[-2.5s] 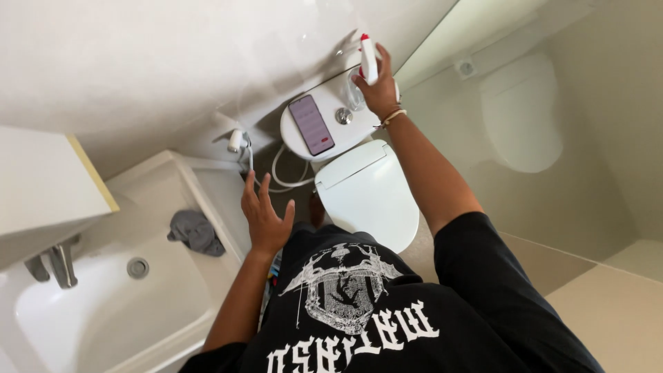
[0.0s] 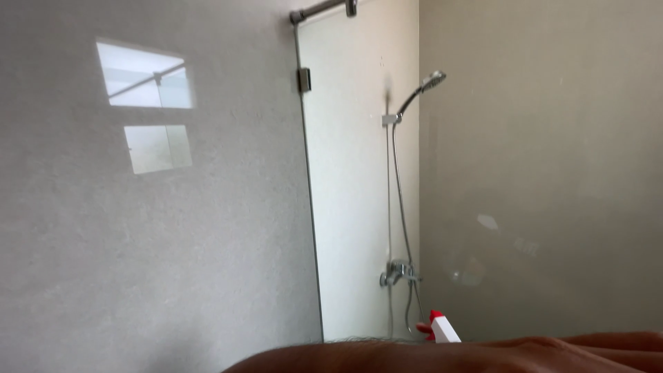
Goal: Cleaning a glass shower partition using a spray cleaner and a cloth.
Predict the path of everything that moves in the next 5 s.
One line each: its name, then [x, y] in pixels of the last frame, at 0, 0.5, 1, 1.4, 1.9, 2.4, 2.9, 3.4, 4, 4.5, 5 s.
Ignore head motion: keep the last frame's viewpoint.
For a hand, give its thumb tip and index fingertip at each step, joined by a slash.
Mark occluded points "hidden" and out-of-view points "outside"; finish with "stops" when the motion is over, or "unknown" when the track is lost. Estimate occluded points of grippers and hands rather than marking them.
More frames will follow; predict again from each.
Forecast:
clear spray bottle with white and red trigger head: hidden hidden [450, 351] [433, 214] [431, 159] [464, 148] [460, 157] [463, 215] [466, 239] [475, 248] [477, 251]

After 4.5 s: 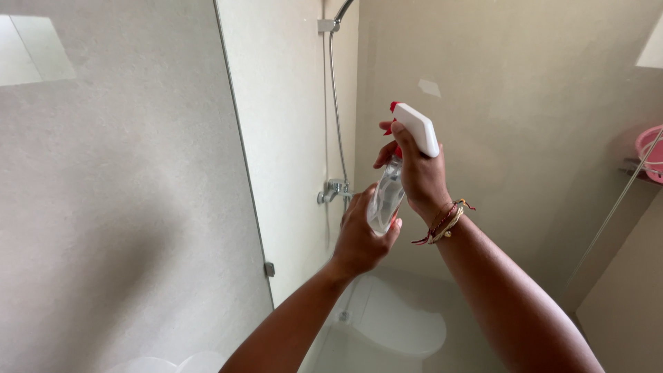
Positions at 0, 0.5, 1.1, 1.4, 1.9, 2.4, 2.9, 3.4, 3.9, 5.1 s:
clear spray bottle with white and red trigger head: [396, 170] [397, 173] [401, 178] [400, 179] [396, 188] [397, 123] [407, 72] [376, 59] [356, 71] [383, 174]
left hand: [398, 222]/[382, 185] [400, 225]/[383, 188] [406, 233]/[391, 194] [403, 226]/[379, 190] [400, 234]/[370, 197] [396, 177]/[365, 137] [403, 142]/[370, 94] [382, 129]/[343, 87] [357, 141]/[329, 95] [394, 236]/[380, 198]
right hand: [397, 122]/[381, 123] [397, 126]/[379, 126] [403, 131]/[383, 131] [399, 137]/[390, 130] [388, 160]/[386, 159] [409, 72]/[393, 73] [424, 4]/[398, 11] outside [361, 7]/[345, 11] [398, 137]/[381, 121]

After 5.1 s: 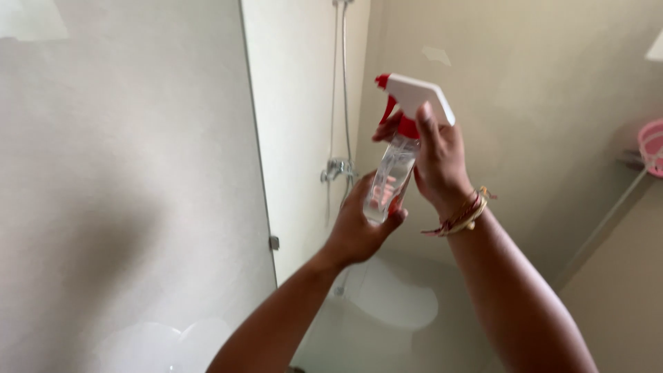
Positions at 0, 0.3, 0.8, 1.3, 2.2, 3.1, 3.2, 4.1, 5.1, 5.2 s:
clear spray bottle with white and red trigger head: [401, 148] [403, 221] [408, 257] [388, 219] [411, 44] [552, 29] [565, 29] [661, 37] outside outside
left hand: [408, 212]/[394, 174] [418, 268]/[395, 227] [416, 304]/[389, 263] [389, 267]/[365, 222] [390, 125]/[379, 66] [509, 117]/[511, 59] [517, 118]/[520, 59] [593, 125]/[603, 63] outside outside
right hand: [423, 109]/[403, 91] [420, 199]/[391, 210] [411, 233]/[408, 230] [395, 189]/[383, 174] outside outside outside outside outside outside

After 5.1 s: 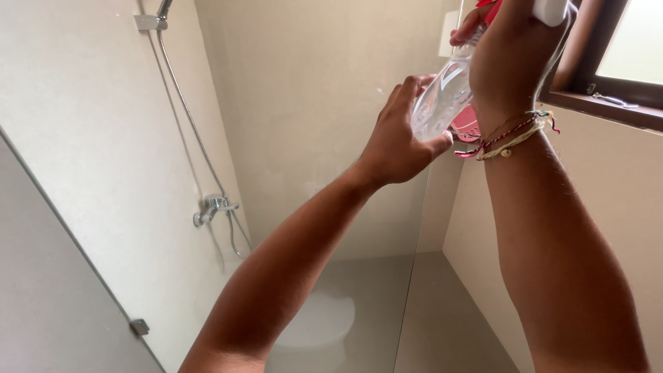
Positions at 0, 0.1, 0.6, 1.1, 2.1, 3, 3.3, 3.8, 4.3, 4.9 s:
clear spray bottle with white and red trigger head: [466, 57] [468, 60] [456, 92] [436, 116] [426, 100] [430, 117] [427, 117] [422, 119] [420, 121] [371, 132]
left hand: [444, 139]/[435, 82] [443, 139]/[435, 80] [426, 172]/[425, 120] [413, 184]/[406, 133] [421, 163]/[395, 108] [413, 185]/[413, 132] [412, 184]/[395, 128] [411, 186]/[392, 130] [409, 188]/[390, 132] [367, 197]/[342, 142]
right hand: outside/[485, 4] outside/[486, 5] [485, 31]/[441, 33] [453, 72]/[450, 50] [448, 24]/[423, 50] [463, 53]/[434, 36] [459, 56]/[431, 51] [455, 58]/[435, 45] [453, 60]/[422, 70] [394, 74]/[369, 95]

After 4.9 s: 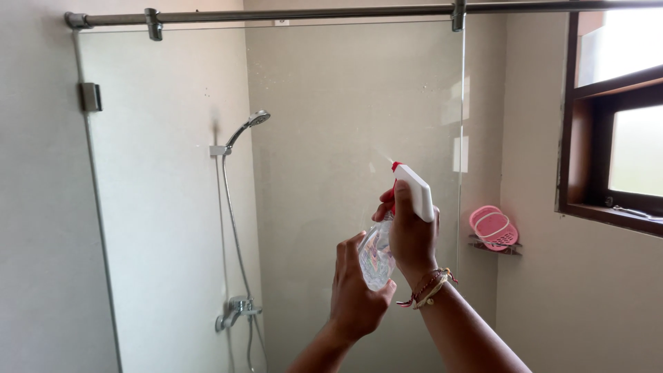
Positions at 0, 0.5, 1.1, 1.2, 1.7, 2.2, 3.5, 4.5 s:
clear spray bottle with white and red trigger head: [387, 228] [365, 235] [294, 236] [278, 237] [235, 253] [242, 258] [336, 249] [375, 247]
left hand: [387, 282]/[365, 235] [359, 297]/[356, 248] [302, 291]/[271, 247] [286, 293]/[255, 250] [244, 311]/[217, 268] [257, 314]/[230, 272] [334, 308]/[320, 258] [369, 303]/[357, 253]
right hand: [403, 188]/[385, 201] [375, 195]/[357, 176] [297, 199]/[284, 194] [277, 200]/[266, 196] [231, 213]/[224, 211] [231, 218]/[219, 227] [337, 211]/[319, 204] [382, 214]/[362, 197]

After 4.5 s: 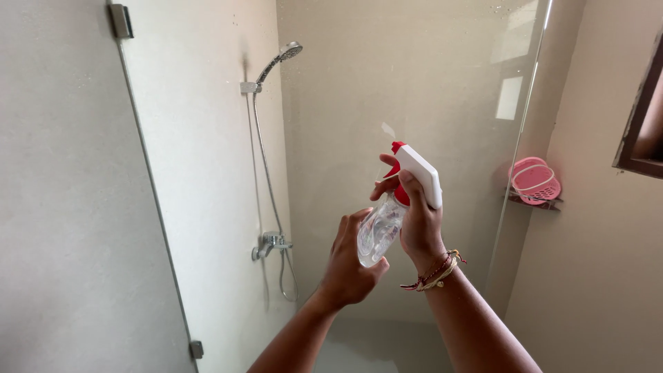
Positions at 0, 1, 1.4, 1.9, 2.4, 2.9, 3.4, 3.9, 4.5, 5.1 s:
clear spray bottle with white and red trigger head: [394, 207] [416, 200] [442, 205] [450, 196] [447, 193] [484, 199] [500, 196] [496, 203] [493, 231] [486, 258]
left hand: [382, 262]/[374, 211] [406, 253]/[398, 205] [430, 262]/[437, 219] [437, 247]/[432, 203] [437, 243]/[426, 197] [464, 253]/[459, 203] [481, 250]/[475, 200] [478, 256]/[472, 207] [474, 279]/[474, 230] [467, 308]/[455, 250]
right hand: [405, 172]/[384, 153] [433, 165]/[409, 161] [452, 174]/[435, 155] [460, 164]/[453, 150] [463, 158]/[445, 155] [506, 165]/[493, 150] [524, 156]/[508, 145] [523, 163]/[500, 157] [518, 198]/[485, 199] [510, 224]/[491, 211]

